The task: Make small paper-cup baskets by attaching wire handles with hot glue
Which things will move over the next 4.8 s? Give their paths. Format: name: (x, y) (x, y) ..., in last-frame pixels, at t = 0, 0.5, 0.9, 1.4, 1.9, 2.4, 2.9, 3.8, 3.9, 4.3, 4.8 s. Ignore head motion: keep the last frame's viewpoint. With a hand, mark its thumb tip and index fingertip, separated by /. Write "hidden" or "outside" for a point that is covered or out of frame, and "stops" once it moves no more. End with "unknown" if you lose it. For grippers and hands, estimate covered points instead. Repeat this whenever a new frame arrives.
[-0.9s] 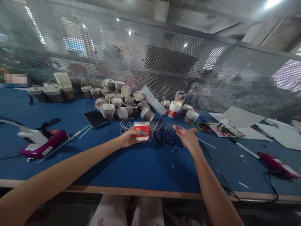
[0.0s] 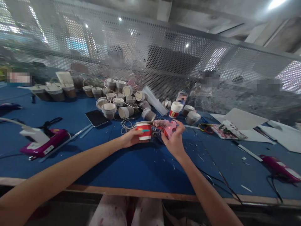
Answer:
pink hot glue gun: (169, 127) (169, 127) (170, 127) (170, 127) (170, 127) (170, 127) (170, 127) (192, 140) stops
left hand: (144, 132)/(149, 127) (144, 132)/(148, 126) (143, 131)/(147, 126) (142, 131)/(147, 125) (143, 133)/(146, 125) (141, 132)/(146, 125) (139, 132)/(145, 126) (142, 133)/(148, 129) (142, 134)/(148, 130) (148, 136)/(149, 130) (150, 137)/(149, 129)
right hand: (164, 132)/(175, 121) (165, 132)/(174, 122) (166, 132)/(175, 122) (167, 132)/(175, 122) (166, 132)/(174, 123) (167, 132)/(174, 123) (168, 133)/(174, 123) (157, 135)/(161, 125) (155, 137)/(158, 132) (160, 133)/(159, 138) (165, 127)/(161, 129)

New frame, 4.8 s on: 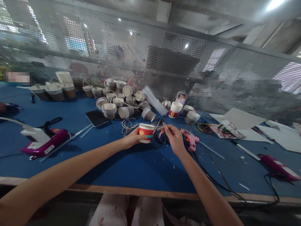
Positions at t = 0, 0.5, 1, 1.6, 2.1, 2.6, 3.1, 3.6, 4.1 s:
left hand: (150, 137)/(149, 129) (147, 137)/(150, 130) (146, 139)/(152, 133) (144, 139)/(153, 133) (142, 136)/(149, 132) (140, 131)/(149, 132) stops
right hand: (165, 127)/(161, 129) (162, 128)/(159, 130) (161, 129)/(159, 132) (160, 130)/(158, 134) (157, 132)/(156, 134) (162, 132)/(159, 136) (160, 133)/(157, 137) stops

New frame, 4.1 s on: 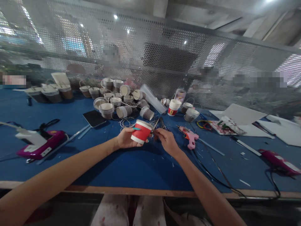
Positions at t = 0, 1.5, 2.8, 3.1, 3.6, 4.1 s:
red and white paper cup: (142, 132) (145, 130) (144, 129) (144, 128) (144, 128) (136, 121)
left hand: (135, 130)/(149, 131) (138, 128)/(149, 130) (138, 134)/(146, 131) (138, 132)/(148, 131) (137, 131)/(147, 132) (138, 128)/(139, 119)
right hand: (157, 132)/(153, 137) (159, 130)/(153, 130) (159, 130)/(154, 131) (159, 130)/(153, 130) (158, 130)/(152, 127) (159, 133)/(169, 126)

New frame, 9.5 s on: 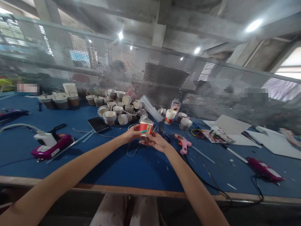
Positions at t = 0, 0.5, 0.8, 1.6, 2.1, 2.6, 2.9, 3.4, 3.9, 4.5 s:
red and white paper cup: (146, 129) (144, 131) (144, 131) (143, 130) (141, 129) (140, 129) (140, 129) (139, 128) (139, 128) (140, 130)
long piece of thin twine: (132, 151) (137, 151) (139, 150) stops
left hand: (145, 133)/(147, 127) (144, 135)/(144, 128) (143, 135)/(144, 129) (142, 133)/(143, 129) (138, 130)/(143, 129) (139, 131)/(143, 130) stops
right hand: (148, 135)/(144, 133) (157, 127)/(158, 135) (161, 125)/(163, 130) (161, 126)/(165, 131) (163, 125)/(166, 132) (158, 127)/(159, 130) (156, 128)/(157, 131) (158, 127)/(160, 129) (157, 128)/(159, 129) (152, 129)/(154, 132)

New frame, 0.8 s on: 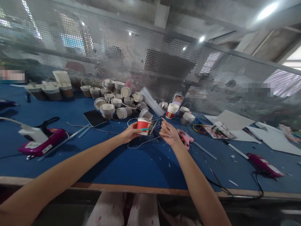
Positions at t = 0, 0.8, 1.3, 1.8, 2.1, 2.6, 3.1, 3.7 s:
red and white paper cup: (144, 126) (144, 125) (141, 124) (140, 124) (140, 124) (139, 123) (139, 123) (141, 125)
left hand: (144, 131)/(144, 124) (142, 129)/(143, 124) (138, 125)/(143, 124) (139, 126)/(143, 125) (138, 126)/(142, 125) (138, 126)/(141, 123) (138, 127)/(142, 122) (137, 128)/(143, 126)
right hand: (163, 120)/(166, 126) (163, 121)/(167, 127) (165, 120)/(168, 127) (159, 122)/(160, 125) (157, 123)/(158, 126) (160, 122)/(161, 124) (159, 123)/(160, 124) (153, 124)/(155, 127)

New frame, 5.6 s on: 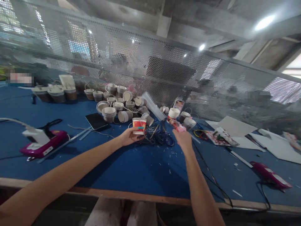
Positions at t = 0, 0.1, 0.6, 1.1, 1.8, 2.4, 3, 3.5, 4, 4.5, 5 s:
red and white paper cup: (139, 126) (139, 127) (141, 129) (141, 128) (140, 128) (141, 129) (144, 131) (145, 132) stops
pink hot glue gun: (178, 126) (173, 126) (163, 128) (163, 127) (167, 128) (182, 140) stops
left hand: (140, 129)/(143, 127) (140, 130)/(142, 127) (143, 131)/(144, 127) (143, 131)/(144, 127) (142, 131)/(143, 127) (143, 131)/(145, 129) (145, 134)/(146, 130) (143, 135)/(147, 132) (142, 137)/(149, 132) (145, 136)/(148, 131) (144, 135)/(148, 131)
right hand: (172, 130)/(175, 133) (167, 130)/(171, 132) (158, 132)/(164, 133) (159, 132)/(164, 133) (163, 132)/(167, 132) (162, 132)/(168, 129) (154, 134)/(155, 140) (160, 129)/(162, 136) (160, 129)/(160, 135) (164, 128)/(165, 135) (163, 129)/(164, 135)

